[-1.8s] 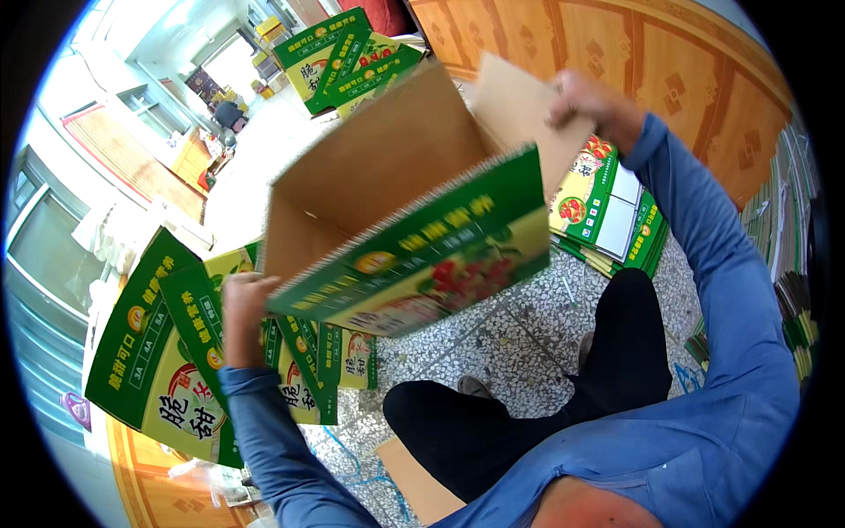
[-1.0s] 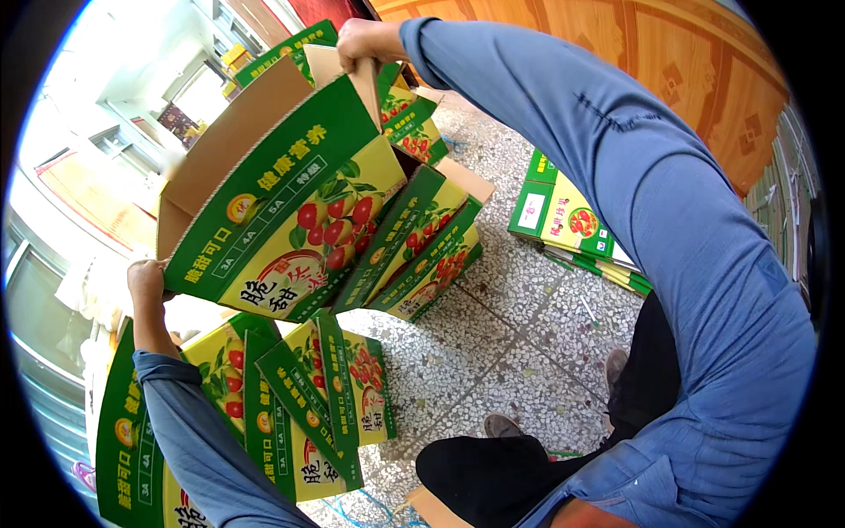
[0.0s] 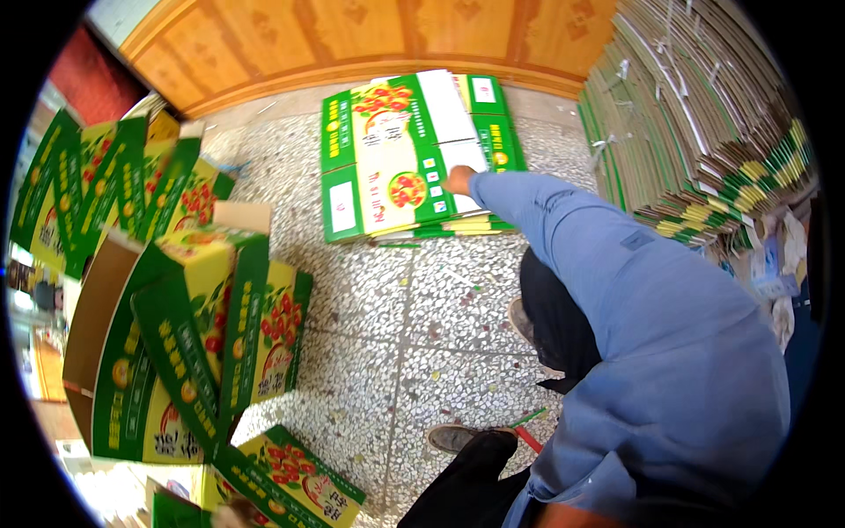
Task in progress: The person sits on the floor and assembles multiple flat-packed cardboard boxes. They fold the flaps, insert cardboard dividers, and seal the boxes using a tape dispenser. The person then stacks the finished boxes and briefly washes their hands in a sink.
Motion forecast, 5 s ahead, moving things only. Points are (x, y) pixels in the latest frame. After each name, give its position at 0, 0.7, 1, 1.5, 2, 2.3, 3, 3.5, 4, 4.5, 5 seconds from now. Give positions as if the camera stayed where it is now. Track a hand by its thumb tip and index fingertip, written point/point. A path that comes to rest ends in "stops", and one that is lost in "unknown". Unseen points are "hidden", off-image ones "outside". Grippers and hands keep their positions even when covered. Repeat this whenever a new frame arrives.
green printed cardboard box: (396, 156) (437, 127) (439, 122) (497, 180) (735, 361) (589, 463) (555, 413) (479, 452) (480, 451) (453, 418) (429, 428)
left hand: (221, 502)/(228, 500) (346, 478)/(346, 477) (339, 470)/(341, 470) (345, 463)/(353, 466) (391, 382)/(382, 370) (381, 323)/(367, 316) (371, 442)/(365, 433) (427, 475)/(407, 468) (506, 436)/(485, 451) (377, 378)/(346, 380) (389, 354)/(372, 353)
right hand: (442, 187)/(455, 184) (451, 223)/(460, 227) (440, 222)/(440, 226) (504, 226)/(497, 220) (547, 324)/(550, 310) (533, 410)/(530, 379) (478, 259)/(477, 256) (364, 260)/(370, 251) (383, 245)/(383, 237) (385, 271)/(385, 268) (349, 305)/(350, 285)

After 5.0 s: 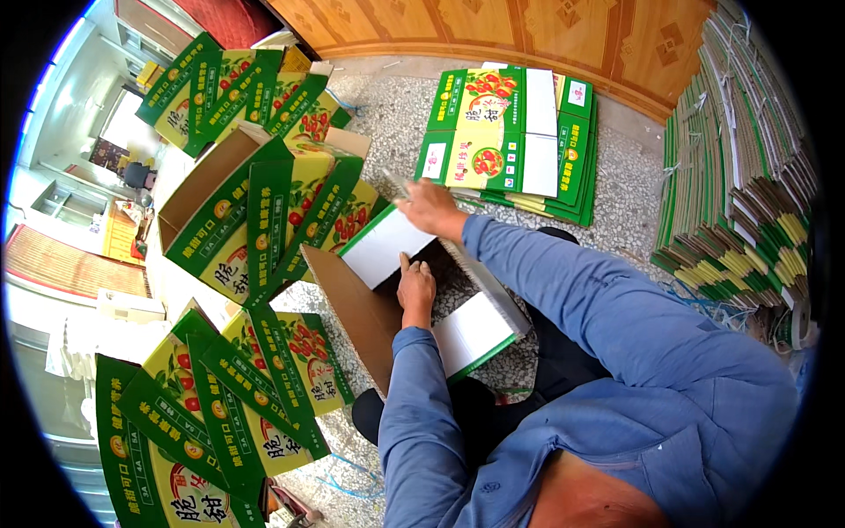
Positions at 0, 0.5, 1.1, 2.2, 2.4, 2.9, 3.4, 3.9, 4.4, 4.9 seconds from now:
green printed cardboard box: (412, 297) (429, 292) (440, 295) (441, 293) (444, 296) (434, 292) (434, 292) (434, 292) (432, 289) (432, 282)
blue tape dispenser with yellow tape roll: hidden hidden hidden (523, 194) (414, 224) (380, 269) (383, 267) (358, 292) (364, 284) (390, 265)
left hand: (420, 258)/(410, 255) (328, 237)/(320, 232) (385, 233)/(369, 223) (386, 234)/(368, 223) (390, 235)/(370, 221) (361, 261)/(387, 264) (371, 259)/(384, 259) (350, 328)/(357, 333) (408, 312)/(410, 308) (389, 237)/(376, 213)
right hand: (402, 205)/(409, 196) (403, 236)/(403, 216) (414, 237)/(410, 219) (539, 202)/(540, 187) (436, 215)/(413, 198) (426, 260)/(391, 244) (431, 253)/(390, 238) (409, 275)/(380, 266) (399, 281)/(375, 287) (411, 271)/(390, 273)

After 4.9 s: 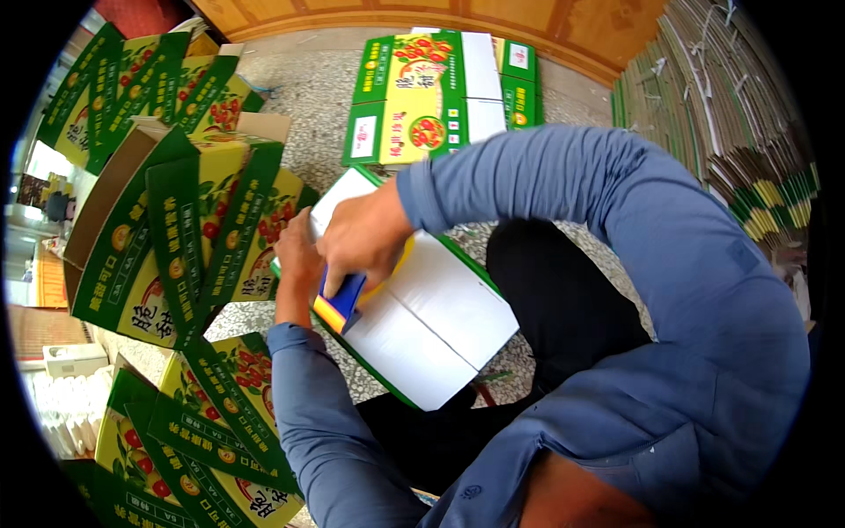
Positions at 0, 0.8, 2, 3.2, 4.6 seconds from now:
green printed cardboard box: (399, 293) (407, 291) (393, 305) (373, 337) (406, 295)
blue tape dispenser with yellow tape roll: (351, 290) (468, 174) (368, 233) (355, 313) (549, 142)
left hand: (324, 237)/(304, 209) (328, 233)/(295, 214) (311, 347)/(306, 364) (266, 382)/(280, 387) (288, 337)/(288, 345)
right hand: (371, 285)/(342, 291) (461, 189)/(456, 184) (400, 229)/(353, 194) (383, 305)/(335, 294) (566, 141)/(539, 148)

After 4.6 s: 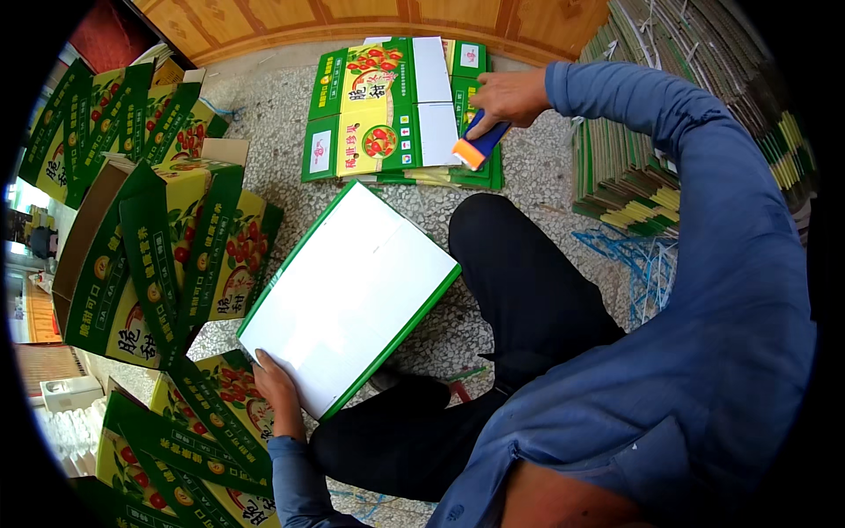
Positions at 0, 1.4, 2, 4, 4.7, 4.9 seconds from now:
green printed cardboard box: (349, 301) (394, 314) (312, 324) (305, 357) (339, 346) (324, 341)
plain brown cardboard sheet: hidden hidden hidden outside (327, 248) (316, 242)
left hand: (259, 350)/(262, 359) (283, 362)/(305, 359) (258, 413)/(265, 386) outside (321, 382)/(299, 364) (291, 400)/(264, 393)
right hand: (499, 133)/(470, 145) (415, 185)/(412, 178) (383, 175)/(363, 182) (317, 333)/(304, 298) (383, 158)/(369, 161) (362, 174)/(350, 158)

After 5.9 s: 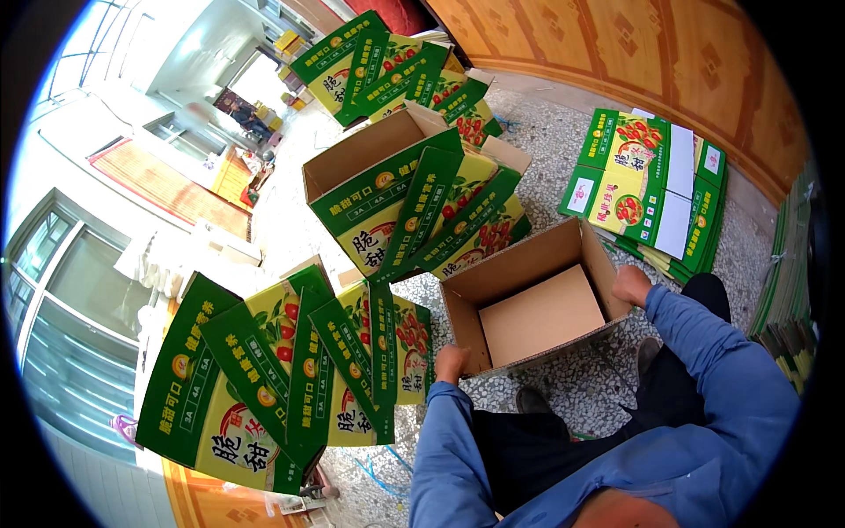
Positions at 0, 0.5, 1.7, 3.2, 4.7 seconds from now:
green printed cardboard box: (533, 297) (547, 260) (331, 116) (343, 124) (366, 146)
left hand: (468, 349)/(456, 355) (423, 316)/(419, 310) (240, 177)/(242, 186) (265, 140)/(262, 151) (404, 277)/(400, 279)
right hand: (616, 286)/(620, 284) (656, 197)/(663, 189) outside (335, 41)/(344, 44) (573, 162)/(583, 166)

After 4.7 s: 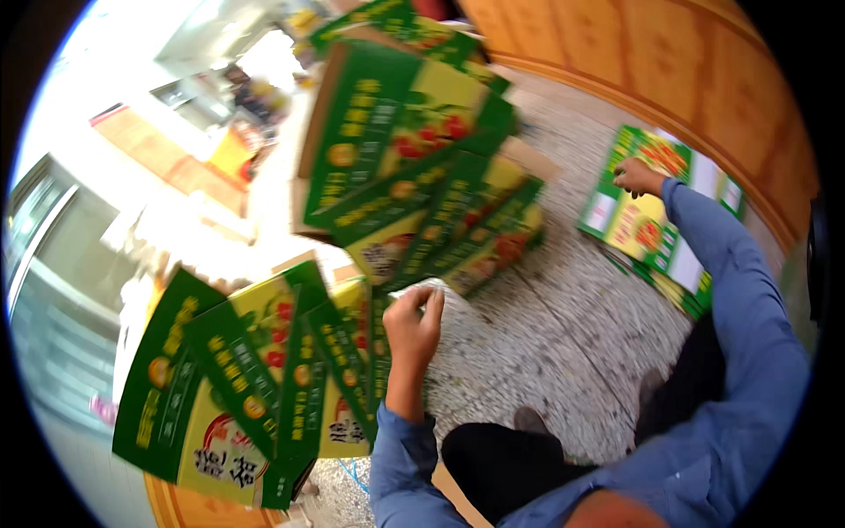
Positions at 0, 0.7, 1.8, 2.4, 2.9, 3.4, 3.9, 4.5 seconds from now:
green printed cardboard box: (647, 211) (647, 211) (648, 205) (655, 245) (663, 233) (590, 341) (588, 337) (574, 340)
left hand: (435, 294)/(429, 295) (454, 410)/(449, 414) (459, 420)/(452, 424) (459, 414)/(456, 419) (536, 359)/(529, 363) (603, 305)/(596, 303) (575, 299)/(569, 301) (539, 410)/(526, 406)
right hand: (616, 180)/(624, 186) (684, 292)/(683, 294) (675, 282)/(670, 292) (686, 320)/(683, 307) (693, 274)/(692, 269) (612, 393)/(619, 359) (629, 337)/(631, 330) (629, 257)/(632, 256)

